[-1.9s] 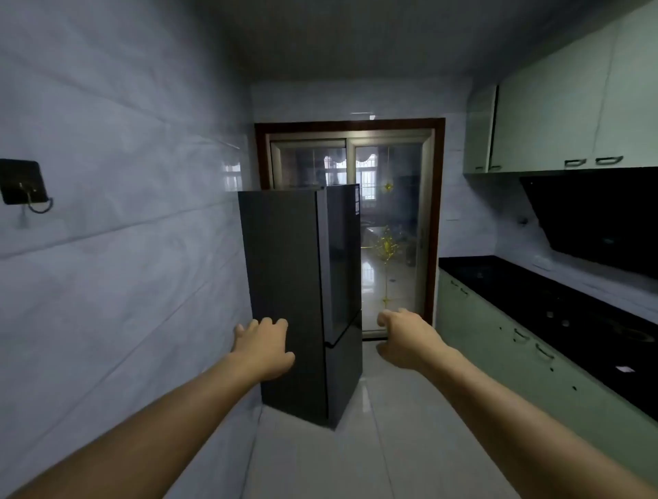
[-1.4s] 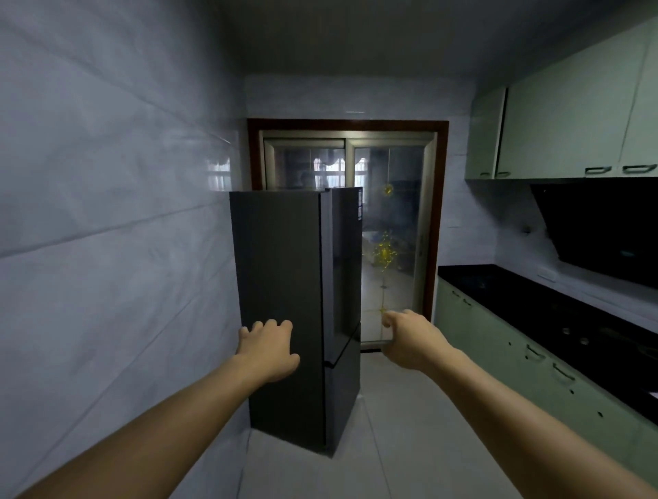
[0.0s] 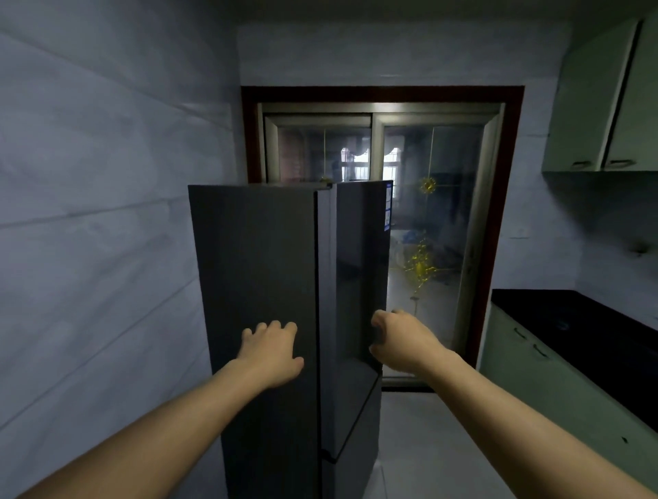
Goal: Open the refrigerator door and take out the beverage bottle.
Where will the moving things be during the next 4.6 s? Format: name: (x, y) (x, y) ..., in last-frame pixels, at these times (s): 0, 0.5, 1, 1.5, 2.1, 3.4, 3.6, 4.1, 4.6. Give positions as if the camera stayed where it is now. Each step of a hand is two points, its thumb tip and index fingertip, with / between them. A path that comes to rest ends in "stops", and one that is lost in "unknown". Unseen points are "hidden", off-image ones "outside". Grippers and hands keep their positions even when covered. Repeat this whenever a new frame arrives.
dark gray upper refrigerator door: (359, 307) (359, 307) (359, 307) (364, 293) (373, 305) (428, 302) (429, 300) (442, 295) (466, 297)
left hand: (304, 357)/(293, 334) (311, 284)/(306, 269) (312, 260)/(311, 229) (317, 252)/(315, 224) (318, 251)/(316, 226) (320, 250)/(315, 231) (346, 254)/(340, 240) (383, 261)/(376, 257) (354, 252)/(343, 249)
right hand: (373, 346)/(371, 325) (343, 286)/(344, 273) (330, 254)/(326, 240) (319, 259)/(315, 247) (322, 258)/(322, 247) (393, 249)/(397, 246) (407, 250)/(412, 247) (441, 247)/(447, 243) (411, 239)/(417, 234)

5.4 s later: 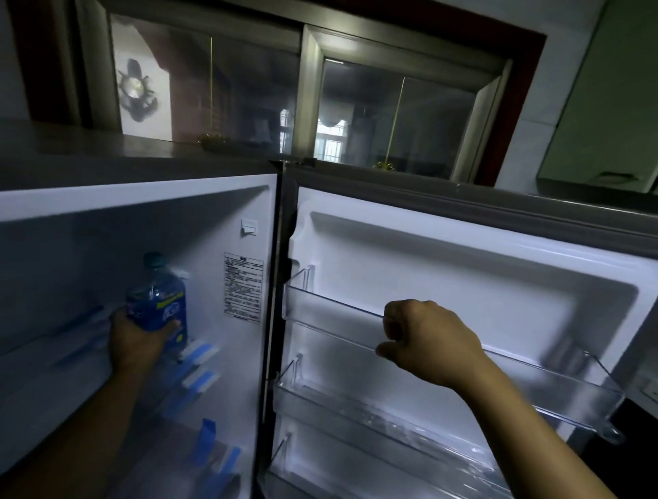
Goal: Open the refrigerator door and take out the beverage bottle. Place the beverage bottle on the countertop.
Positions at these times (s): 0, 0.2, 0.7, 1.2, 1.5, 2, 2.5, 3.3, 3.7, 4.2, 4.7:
dark gray upper refrigerator door: (442, 376) (443, 374) (423, 382) (458, 446) outside outside outside outside outside stops
blue-labeled beverage bottle: (158, 311) (160, 308) (241, 321) (228, 466) outside outside hidden hidden hidden hidden hidden
light blue bottle cap: (153, 260) (157, 259) (252, 253) (234, 337) (180, 429) hidden hidden hidden hidden hidden hidden
left hand: (176, 326)/(135, 312) (185, 324)/(144, 317) (261, 344)/(221, 315) (269, 498)/(203, 448) outside unknown
right hand: (378, 343)/(398, 335) (380, 343)/(401, 336) (452, 369)/(492, 372) (546, 474)/(558, 449) outside outside unknown

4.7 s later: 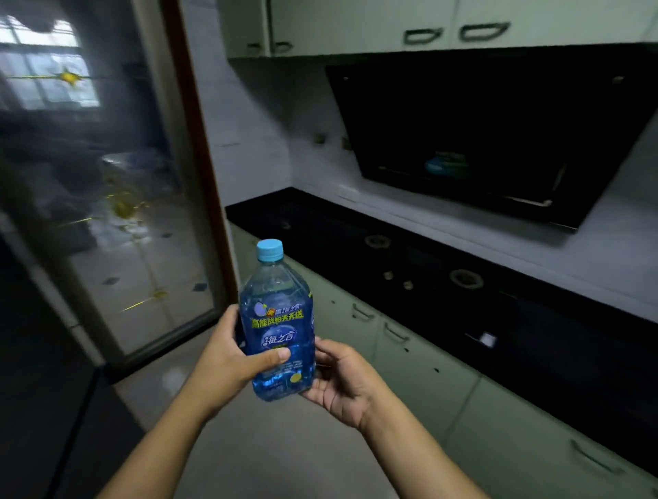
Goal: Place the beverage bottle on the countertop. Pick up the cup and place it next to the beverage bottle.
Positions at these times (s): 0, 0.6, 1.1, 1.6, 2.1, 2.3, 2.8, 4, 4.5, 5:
blue-labeled beverage bottle: (278, 326) (453, 306) (568, 311) (657, 322) outside outside outside stops
light blue bottle cap: (269, 250) (461, 261) (585, 272) outside outside outside outside outside stops
left hand: (289, 361)/(267, 312) (455, 322)/(452, 291) (572, 320)/(569, 294) outside/(657, 306) outside outside outside/(649, 339) outside outside outside
right hand: (304, 345)/(289, 352) (473, 319)/(462, 319) (590, 323)/(572, 325) outside outside outside outside outside outside outside

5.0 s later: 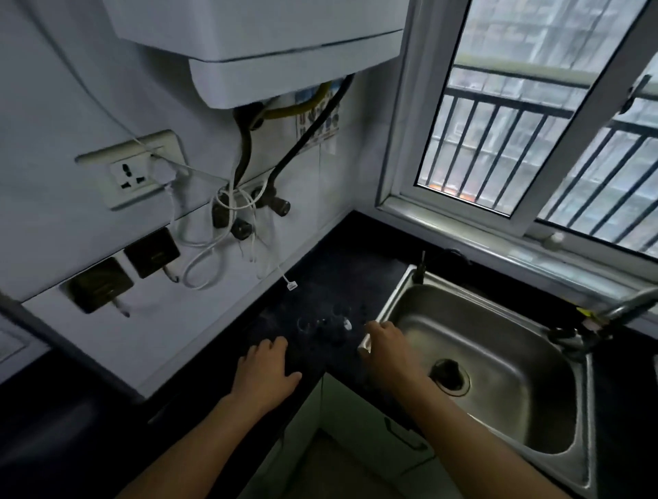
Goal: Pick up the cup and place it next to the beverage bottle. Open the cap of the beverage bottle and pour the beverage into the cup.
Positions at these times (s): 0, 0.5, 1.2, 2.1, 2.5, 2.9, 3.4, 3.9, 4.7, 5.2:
small clear cup with white handle: (334, 326) (334, 326) (338, 319) (331, 331) (265, 367) outside outside outside outside outside
left hand: (303, 371)/(287, 348) (323, 354)/(313, 338) (335, 348)/(323, 339) (333, 345)/(327, 335) (270, 385)/(262, 374) outside outside outside outside outside
right hand: (361, 347)/(367, 334) (350, 319)/(359, 324) (345, 325)/(344, 333) (343, 343)/(346, 352) (285, 384)/(284, 394) outside outside outside outside outside

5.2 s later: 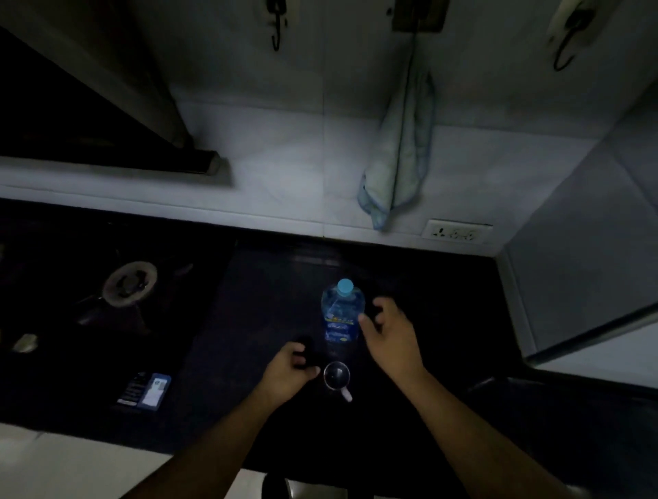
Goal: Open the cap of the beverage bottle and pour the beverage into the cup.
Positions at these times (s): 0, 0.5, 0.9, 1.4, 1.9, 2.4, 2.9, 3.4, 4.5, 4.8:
blue-labeled beverage bottle: (342, 313) (342, 313) (326, 302) (315, 319) (305, 333) (309, 325) (312, 325) (317, 323) (299, 349) (286, 365)
light blue bottle cap: (345, 286) (340, 284) (345, 262) hidden hidden hidden hidden hidden (372, 316) (410, 399)
left hand: (319, 374)/(306, 353) (326, 328)/(314, 301) (319, 330)/(315, 293) (306, 343)/(302, 307) (280, 355)/(299, 310) (293, 354)/(301, 311) (296, 357)/(301, 310) (302, 365)/(303, 322) (285, 387)/(289, 342) (268, 405)/(272, 362)
right hand: (362, 317)/(375, 302) (329, 281)/(345, 278) (328, 262)/(345, 271) (334, 250)/(355, 280) (317, 264)/(350, 283) (333, 258)/(365, 289) (337, 260)/(358, 280) (351, 269)/(365, 296) (366, 316)/(368, 310) (403, 398)/(410, 397)

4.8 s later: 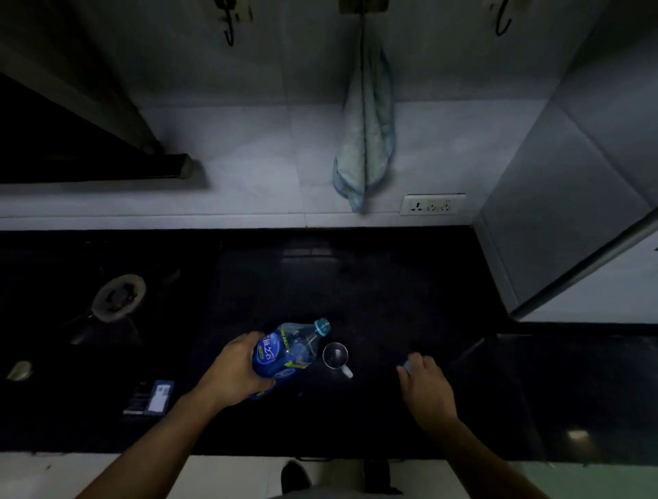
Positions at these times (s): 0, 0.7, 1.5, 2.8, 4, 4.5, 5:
blue-labeled beverage bottle: (285, 352) (283, 374) stops
light blue bottle cap: (407, 366) hidden hidden hidden hidden hidden (438, 396)
left hand: (271, 390)/(270, 349) (270, 406)/(264, 372) (280, 407)/(271, 365) (279, 405)/(270, 359) stops
right hand: (399, 365)/(406, 365) (412, 401)/(423, 381) (406, 407)/(424, 379) stops

